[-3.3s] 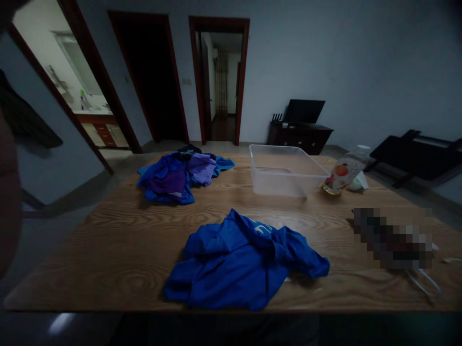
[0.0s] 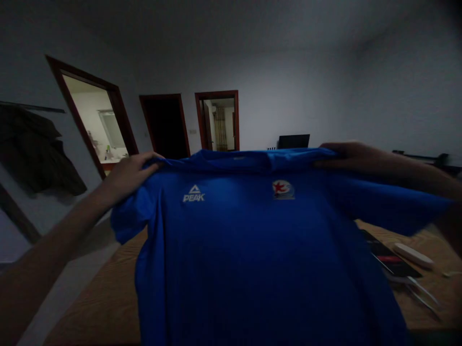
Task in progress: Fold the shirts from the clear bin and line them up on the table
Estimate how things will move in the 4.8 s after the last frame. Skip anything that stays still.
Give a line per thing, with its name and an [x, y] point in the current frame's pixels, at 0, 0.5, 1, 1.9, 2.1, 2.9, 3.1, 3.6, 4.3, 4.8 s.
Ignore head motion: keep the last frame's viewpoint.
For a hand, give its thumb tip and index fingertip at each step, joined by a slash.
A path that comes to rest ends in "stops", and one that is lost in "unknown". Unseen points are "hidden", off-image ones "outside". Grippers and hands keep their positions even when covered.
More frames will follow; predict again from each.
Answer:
blue T-shirt with white print: [256, 250] [246, 286] [247, 287] [267, 265] [264, 259] [268, 256] [270, 259] [267, 258] stops
left hand: [162, 163]/[163, 161] [194, 236]/[199, 229] [217, 225]/[218, 224] [236, 202]/[236, 202] [235, 200]/[235, 200] [256, 220]/[258, 212] [266, 225]/[266, 217] [277, 201]/[282, 208] [287, 209]/[283, 209] [295, 205]/[293, 203]
right hand: [321, 158]/[316, 161] [292, 226]/[288, 226] [279, 228]/[278, 227] [288, 207]/[290, 207] [287, 203]/[288, 203] [308, 204]/[306, 203] [304, 197]/[305, 195] [282, 199]/[279, 198] [296, 224]/[293, 212] [312, 224]/[310, 222]

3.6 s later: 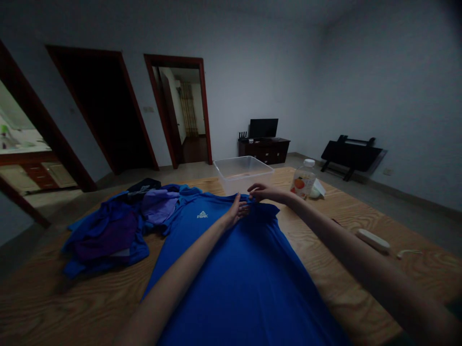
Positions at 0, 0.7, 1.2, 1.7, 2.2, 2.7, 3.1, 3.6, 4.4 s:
blue T-shirt with white print: [235, 269] [234, 265] [234, 260] [232, 261] [233, 260] [234, 259] [233, 259] [233, 257] [227, 264]
left hand: [246, 196]/[252, 203] [258, 203]/[253, 204] [266, 197]/[263, 195] [264, 195]/[264, 194] [269, 196]/[266, 195] [270, 196]/[269, 192] [258, 203]/[256, 202] [253, 205]/[249, 201] [179, 199]/[177, 202]
right hand: [251, 194]/[248, 192] [267, 221]/[264, 207] [283, 218]/[281, 216] [284, 215]/[282, 212] [282, 223]/[278, 215] [285, 229]/[282, 220] [281, 222]/[277, 218] [273, 225]/[272, 223] [265, 242]/[258, 227]

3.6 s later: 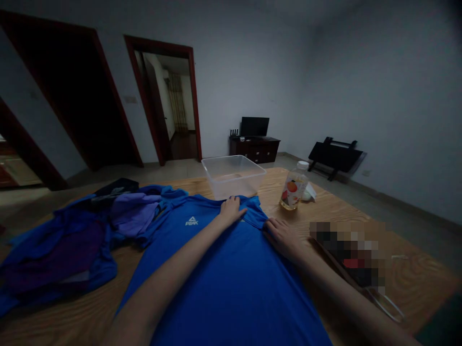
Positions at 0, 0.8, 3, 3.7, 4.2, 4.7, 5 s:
blue T-shirt with white print: [220, 269] [212, 280] [216, 269] [216, 267] [220, 267] [217, 265] [218, 270]
left hand: [244, 209]/[239, 204] [160, 203]/[157, 206] [180, 202]/[176, 198] unknown
right hand: [265, 232]/[263, 230] [255, 253]/[248, 235] [180, 222]/[180, 229] [226, 207]/[228, 209] [250, 198]/[252, 198] [260, 178]/[259, 180] [259, 177]/[256, 173]

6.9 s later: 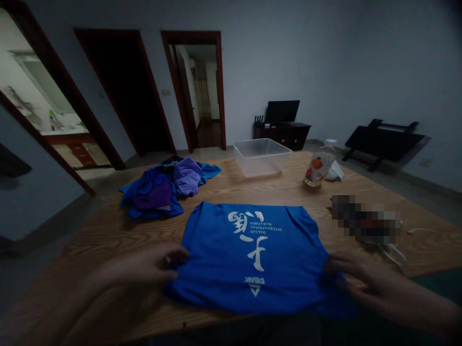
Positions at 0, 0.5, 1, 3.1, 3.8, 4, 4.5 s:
blue T-shirt with white print: [253, 258] [251, 257] [254, 255] [253, 242] [254, 244] [254, 243] [242, 254]
left hand: [178, 270]/[191, 256] [211, 209]/[202, 212] [205, 202]/[197, 197] [183, 261]/[186, 252] [211, 237]/[212, 218] [212, 225]/[213, 215] [196, 248]/[195, 245]
right hand: [344, 282]/[321, 268] [302, 215]/[310, 224] [305, 212]/[312, 216] [344, 262]/[323, 244] [302, 236]/[297, 215] [309, 238]/[312, 220] unknown

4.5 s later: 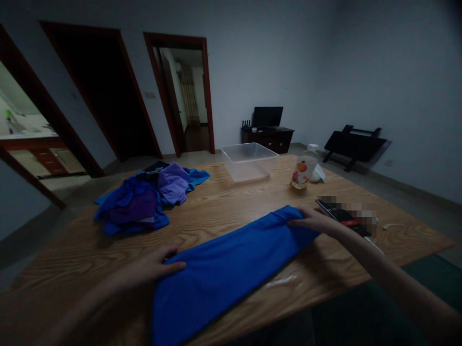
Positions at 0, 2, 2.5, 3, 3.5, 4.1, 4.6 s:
blue T-shirt with white print: [235, 264] [249, 262] [268, 262] [256, 236] [257, 238] [256, 232] [260, 244]

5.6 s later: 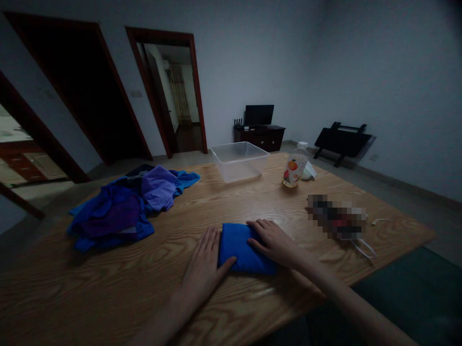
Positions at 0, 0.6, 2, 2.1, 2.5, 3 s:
blue T-shirt with white print: [245, 248] [239, 268] [205, 226] [205, 211] [197, 198] [198, 197]
left hand: [232, 257]/[222, 230] [234, 254]/[227, 243] [206, 209]/[207, 208] [204, 198]/[203, 199] [197, 190]/[189, 183] [160, 192]/[156, 180]
right hand: [249, 239]/[246, 223] [248, 263]/[248, 251] [227, 180]/[226, 176] [219, 191]/[218, 183] [204, 199]/[203, 189] [211, 239]/[199, 229]

